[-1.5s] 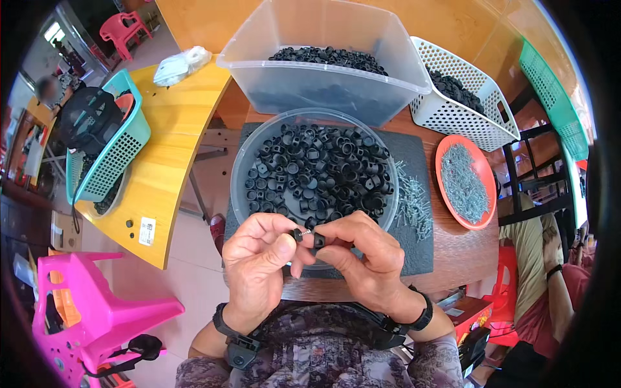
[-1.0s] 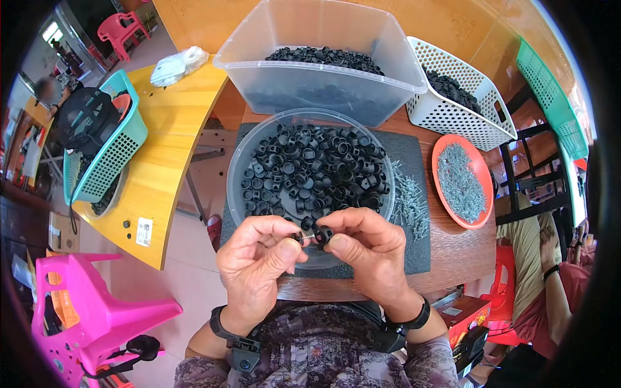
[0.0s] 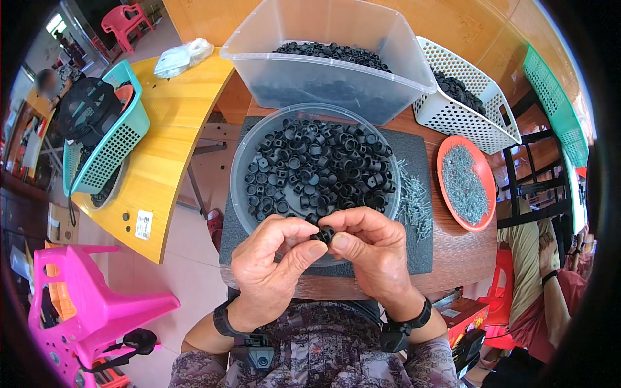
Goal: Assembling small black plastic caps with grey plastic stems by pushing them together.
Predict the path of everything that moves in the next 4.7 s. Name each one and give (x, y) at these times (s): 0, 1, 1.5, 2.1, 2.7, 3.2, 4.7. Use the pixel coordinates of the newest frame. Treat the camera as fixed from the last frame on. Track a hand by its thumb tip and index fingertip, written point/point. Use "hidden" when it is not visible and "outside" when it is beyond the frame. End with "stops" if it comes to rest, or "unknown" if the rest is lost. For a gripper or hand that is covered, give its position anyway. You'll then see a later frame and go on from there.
black plastic socket cap: (326, 235) (326, 243) (325, 250) (333, 270) hidden hidden hidden
left hand: (321, 246)/(312, 228) (330, 257)/(322, 229) (332, 261)/(314, 243) (344, 283)/(324, 262) (294, 235)/(294, 218) (301, 233)/(312, 224) (335, 229)/(343, 215)
right hand: (333, 240)/(326, 220) (334, 245)/(335, 236) (331, 252)/(332, 243) (342, 267)/(339, 263) (474, 104)/(475, 94) (474, 124)/(476, 114) (434, 204)/(437, 197)

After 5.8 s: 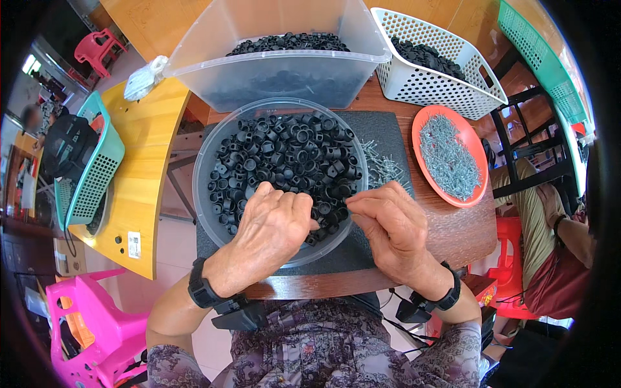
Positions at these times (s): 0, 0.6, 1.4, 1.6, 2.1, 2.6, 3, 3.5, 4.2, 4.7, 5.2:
small black plastic cap: hidden (300, 218) (281, 224) (285, 224) (281, 230) (276, 234) (273, 234) (281, 233) (277, 240) (291, 244) (295, 246)
left hand: (306, 222)/(302, 212) (296, 221)/(296, 217) (274, 226)/(282, 212) (276, 224)/(280, 211) (276, 233)/(283, 212) (275, 239)/(280, 221) (272, 238)/(271, 224) (280, 237)/(275, 221) (275, 244)/(270, 228) (287, 249)/(287, 230) (289, 254)/(291, 231)

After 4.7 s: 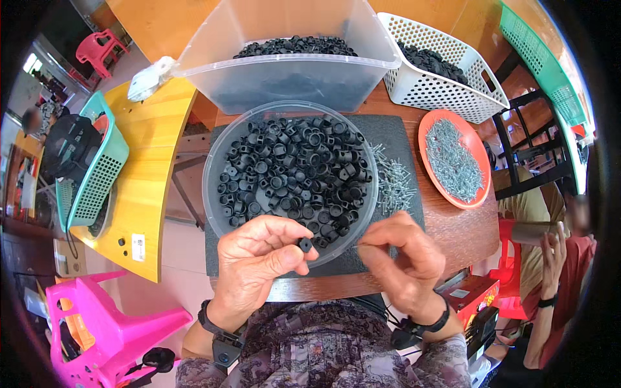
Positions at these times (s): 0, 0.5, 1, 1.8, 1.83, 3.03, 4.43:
small black plastic cap: (305, 244) (308, 246) (308, 245) (269, 232) (268, 232) (287, 238) (284, 241)
thin grey stem: hidden (319, 244) (320, 247) (279, 231) (278, 231) (299, 238) (295, 239)
left hand: (301, 250)/(299, 231) (303, 255)/(304, 232) (303, 252)/(303, 231) (270, 241)/(268, 222) (266, 239)/(264, 221) (285, 248)/(281, 225) (285, 253)/(272, 231)
right hand: (366, 249)/(372, 241) (323, 249)/(330, 238) (323, 252)/(330, 242) (342, 226)/(337, 208) (346, 224)/(340, 208) (306, 246)/(307, 226) (304, 244)/(316, 218)

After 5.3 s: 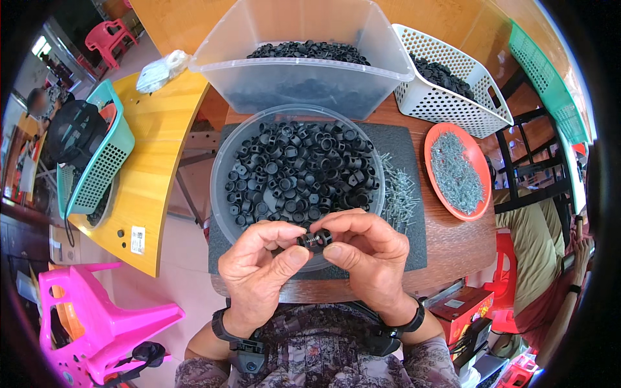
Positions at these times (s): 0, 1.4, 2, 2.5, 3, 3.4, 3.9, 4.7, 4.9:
left hand: (304, 252)/(293, 233) (322, 255)/(306, 231) (325, 259)/(312, 233) (326, 261)/(315, 233) (329, 263)/(318, 231) (329, 261)/(321, 230) (326, 261)/(316, 238) (337, 258)/(318, 234) (330, 260)/(314, 237)
right hand: (324, 251)/(329, 227) (330, 248)/(329, 227) (329, 251)/(329, 233) (329, 251)/(329, 237) (330, 251)/(330, 239) (330, 249)/(330, 235) (331, 249)/(329, 238) (333, 243)/(332, 232) (333, 243)/(332, 233)

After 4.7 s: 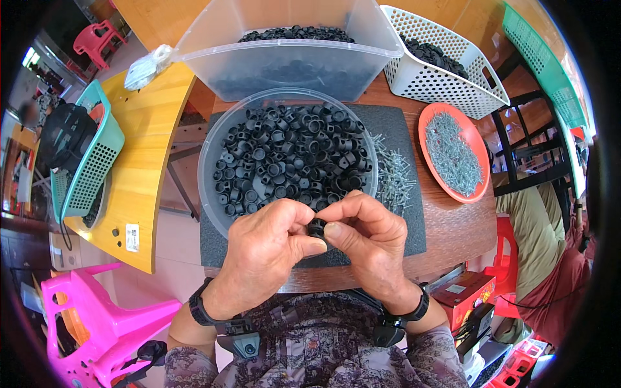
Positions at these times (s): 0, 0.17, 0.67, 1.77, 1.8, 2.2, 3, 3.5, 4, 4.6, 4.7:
black plastic socket cap: (316, 228) (316, 228) (316, 230) (321, 231) (322, 231) (324, 231) (324, 224) (334, 219) (431, 134) hidden hidden
left hand: (329, 245)/(309, 221) (322, 247)/(304, 223) (321, 241)/(310, 226) (331, 245)/(311, 222) (331, 245)/(311, 222) (327, 239)/(320, 224) (331, 233)/(316, 220) (318, 234)/(313, 225) (275, 225)/(271, 215) (286, 205)/(286, 186) (290, 202)/(288, 188)
right hand: (326, 229)/(324, 217) (326, 229)/(324, 219) (323, 231)/(323, 220) (329, 233)/(331, 222) (329, 233)/(332, 222) (332, 241)/(337, 224) (338, 218)/(329, 208) (348, 205)/(327, 204) (437, 126)/(428, 120) (458, 41)/(463, 32) (462, 45)/(467, 37)

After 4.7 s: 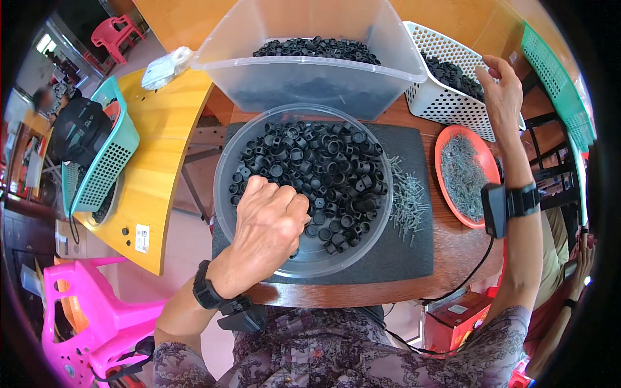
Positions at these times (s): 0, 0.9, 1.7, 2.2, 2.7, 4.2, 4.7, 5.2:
small black plastic cap: hidden (315, 242) (322, 250) (312, 254) (314, 247) (323, 262) (286, 247) (280, 242)
thin grey stem: hidden hidden hidden hidden hidden (330, 265) (295, 247) (289, 242)
left hand: (303, 219)/(303, 205) (306, 247)/(309, 234) (318, 256)/(317, 231) (313, 261)/(309, 242) (315, 253)/(307, 236) (324, 271)/(319, 252) (289, 256)/(285, 239) (279, 251)/(274, 232)
right hand: (481, 68)/(486, 59) (325, 242)/(324, 231) (332, 248)/(331, 238) (351, 255)/(361, 243) (411, 243)/(419, 234) (337, 265)/(345, 259) (343, 249)/(342, 232) (323, 241)/(321, 234)

